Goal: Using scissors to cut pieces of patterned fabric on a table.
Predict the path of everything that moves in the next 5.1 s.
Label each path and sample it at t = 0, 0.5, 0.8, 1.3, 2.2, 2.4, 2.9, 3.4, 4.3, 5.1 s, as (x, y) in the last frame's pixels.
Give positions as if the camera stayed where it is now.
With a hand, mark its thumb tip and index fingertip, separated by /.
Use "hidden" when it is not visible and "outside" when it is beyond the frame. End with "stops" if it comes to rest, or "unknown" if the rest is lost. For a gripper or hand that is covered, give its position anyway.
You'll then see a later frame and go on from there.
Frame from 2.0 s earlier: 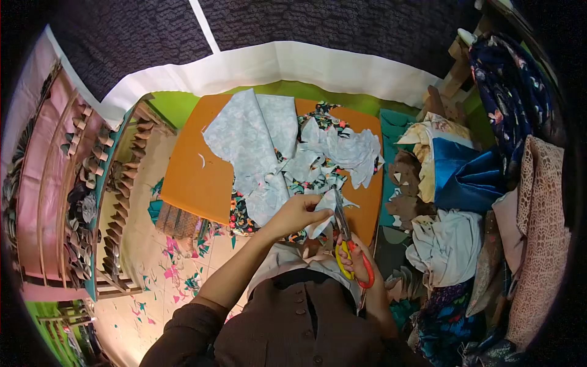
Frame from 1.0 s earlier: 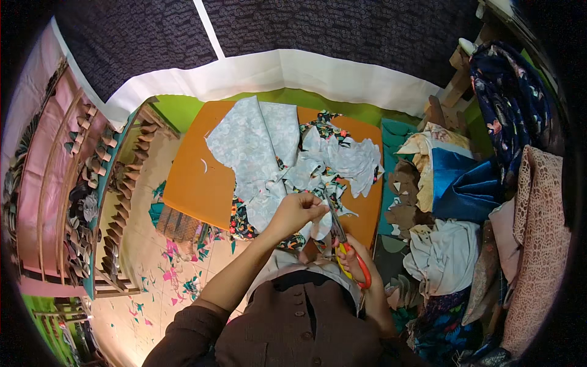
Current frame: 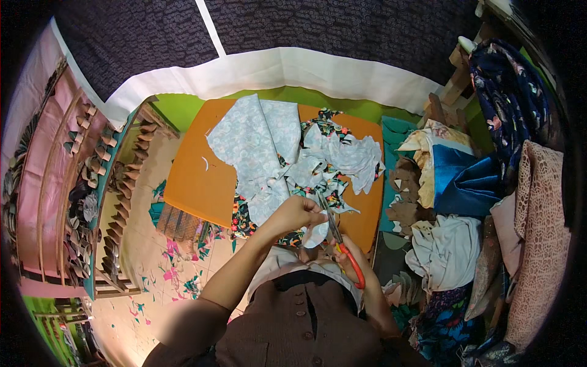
scissors with red and yellow handles: (338, 240) (348, 221) (348, 209) (347, 211) stops
small pale blue fabric piece: (316, 231) (313, 209) (308, 205) (304, 201) (340, 194) (351, 164) (348, 161) hidden hidden hidden
large pale blue floral fabric sheet: (257, 153) (257, 153) (257, 153) (257, 153) (257, 153) (257, 153) (257, 153) (261, 153) (269, 156) (278, 157)
left hand: (326, 217)/(318, 221) (306, 193)/(306, 197) (297, 186)/(298, 190) (289, 188)/(293, 192) (334, 195)/(340, 204) (339, 163)/(339, 166) (321, 184)/(322, 182) (271, 199)/(272, 188) (246, 194)/(250, 186) (248, 213)/(252, 212)
right hand: (343, 254)/(333, 244) (341, 230)/(354, 223) (347, 218)/(356, 203) (345, 221)/(352, 205) (354, 196)/(349, 189) (364, 172)/(361, 165) (342, 195)/(348, 187) (286, 208)/(288, 196) (308, 179)/(314, 167) (262, 220)/(269, 208)

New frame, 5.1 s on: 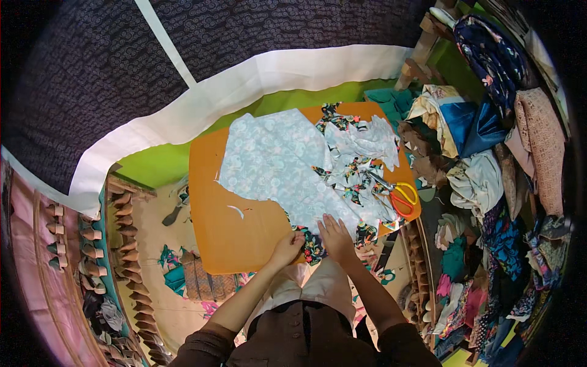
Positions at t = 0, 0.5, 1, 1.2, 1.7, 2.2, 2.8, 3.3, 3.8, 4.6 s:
scissors with red and yellow handles: (394, 191) (394, 191) (394, 191) (394, 191) (394, 191) (394, 191) (389, 190) (387, 192) (363, 219) (306, 251)
large pale blue floral fabric sheet: (288, 170) (285, 169) (281, 171) (279, 174) (279, 179) (276, 177) (277, 177) (280, 177) (282, 180) (268, 196)
left hand: (303, 238)/(303, 234) (301, 239)/(305, 240) (287, 233)/(294, 226) (278, 230)/(284, 227) (272, 232)/(280, 227) (291, 228)/(298, 223) (328, 232)/(327, 229) (336, 233)/(336, 229) (293, 245)/(289, 234) (212, 245)/(217, 243)
right hand: (321, 237)/(322, 222) (323, 236)/(322, 224) (293, 225)/(290, 227) (287, 229)/(280, 229) (341, 221)/(337, 211) (376, 219)/(368, 192) (398, 202)/(396, 186) (386, 201)/(396, 191) (357, 232)/(360, 219) (308, 264)/(312, 255)

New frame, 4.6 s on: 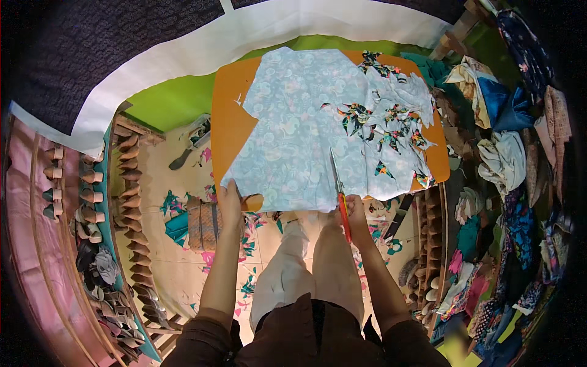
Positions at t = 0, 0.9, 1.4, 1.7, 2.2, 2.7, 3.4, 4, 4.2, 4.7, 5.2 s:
scissors with red and yellow handles: (340, 193) (343, 156) (347, 135) (351, 133) (362, 134) (384, 133) (364, 198) (364, 216) (361, 218) (353, 216) (351, 209)
large pale blue floral fabric sheet: (295, 136) (293, 130) (298, 122) (297, 119) (292, 127) (291, 127) (292, 126) stops
left hand: (231, 179)/(236, 177) (313, 178)/(307, 157) (299, 139)/(298, 122) (292, 148)/(285, 132) (292, 186)/(278, 171) (281, 179)/(267, 163) (317, 200)/(314, 189) (324, 192)/(322, 185) stops
right hand: (336, 210)/(342, 201) (346, 169)/(351, 152) (347, 149)/(346, 131) (351, 150)/(347, 134) (363, 149)/(358, 136) (384, 146)/(379, 135) (365, 209)/(363, 211) (367, 226)/(361, 231) (369, 227)/(359, 232) (361, 222)/(350, 224) (358, 207)/(345, 219)

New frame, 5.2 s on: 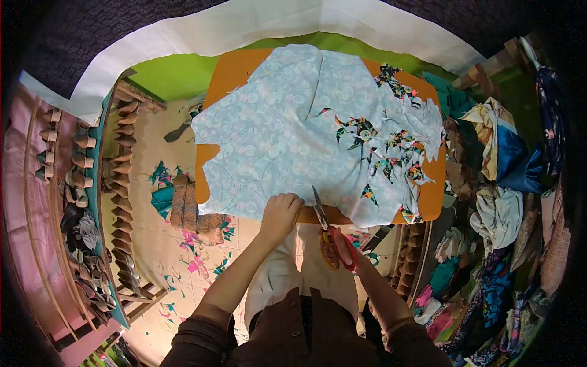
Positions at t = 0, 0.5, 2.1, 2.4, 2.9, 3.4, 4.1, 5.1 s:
scissors with red and yellow handles: (327, 229) (326, 230) (325, 226) (322, 220) (325, 222) (320, 216) (308, 213) (303, 221)
left hand: (300, 208)/(301, 202) (303, 212)/(306, 202) (302, 225)/(305, 214) (305, 228)/(307, 218) (297, 211)/(294, 190) (299, 213)/(300, 203) (288, 218)/(291, 206) (283, 209)/(280, 196)
right hand: (335, 228)/(320, 235) (335, 230)/(321, 238) (337, 213)/(318, 234) (333, 210)/(315, 232) (336, 213)/(317, 231) (330, 210)/(318, 232) (316, 209)/(309, 229) (315, 213)/(297, 227)

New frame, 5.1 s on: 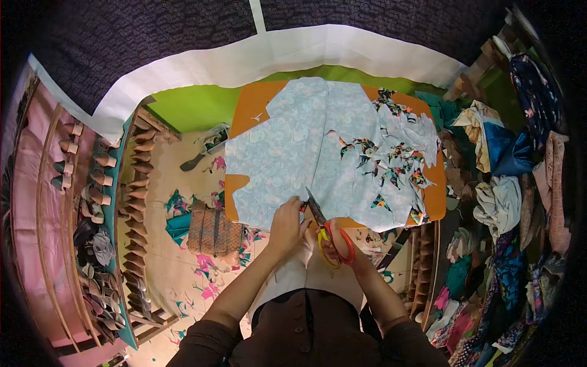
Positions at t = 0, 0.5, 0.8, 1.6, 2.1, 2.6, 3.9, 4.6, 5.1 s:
scissors with red and yellow handles: (324, 227) (324, 230) (326, 229) (336, 224) (330, 221) (315, 218) (316, 220) (312, 215) (310, 208)
large pale blue floral fabric sheet: (305, 156) (305, 154) (305, 153) (307, 152) (306, 153) (302, 146) stops
left hand: (306, 217)/(303, 205) (310, 206)/(307, 193) (311, 207)/(305, 193) (314, 209)/(306, 197) (306, 200)/(299, 195) (299, 195)/(293, 192) (302, 210)/(304, 204) (296, 211)/(297, 205) (292, 210)/(291, 206)
right hand: (334, 218)/(318, 234) (333, 222)/(320, 237) (337, 219)/(320, 235) (344, 211)/(330, 232) (334, 214)/(322, 231) (316, 219)/(308, 226) (325, 215)/(307, 229) (321, 206)/(307, 223) (319, 197)/(303, 215)

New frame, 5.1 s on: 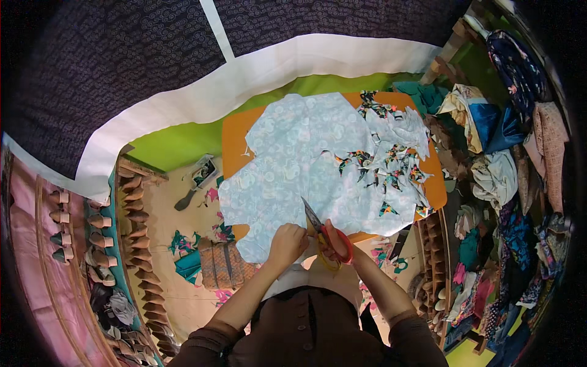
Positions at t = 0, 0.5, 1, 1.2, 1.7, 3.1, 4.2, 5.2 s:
scissors with red and yellow handles: (322, 232) (322, 230) (322, 221) (325, 219) (322, 217) (314, 204) (328, 204) (324, 203)
left hand: (305, 238)/(303, 234) (302, 208)/(297, 206) (302, 215)/(301, 214) (304, 214)/(302, 214) (306, 216)/(303, 216) (304, 224)/(302, 224) (300, 203)/(295, 201) (312, 220)/(310, 216)
right hand: (329, 220)/(317, 239) (326, 222)/(318, 239) (323, 207)/(319, 228) (327, 203)/(321, 228) (328, 201)/(319, 227) (314, 182)/(310, 210) (330, 190)/(332, 213) (321, 193)/(331, 210)

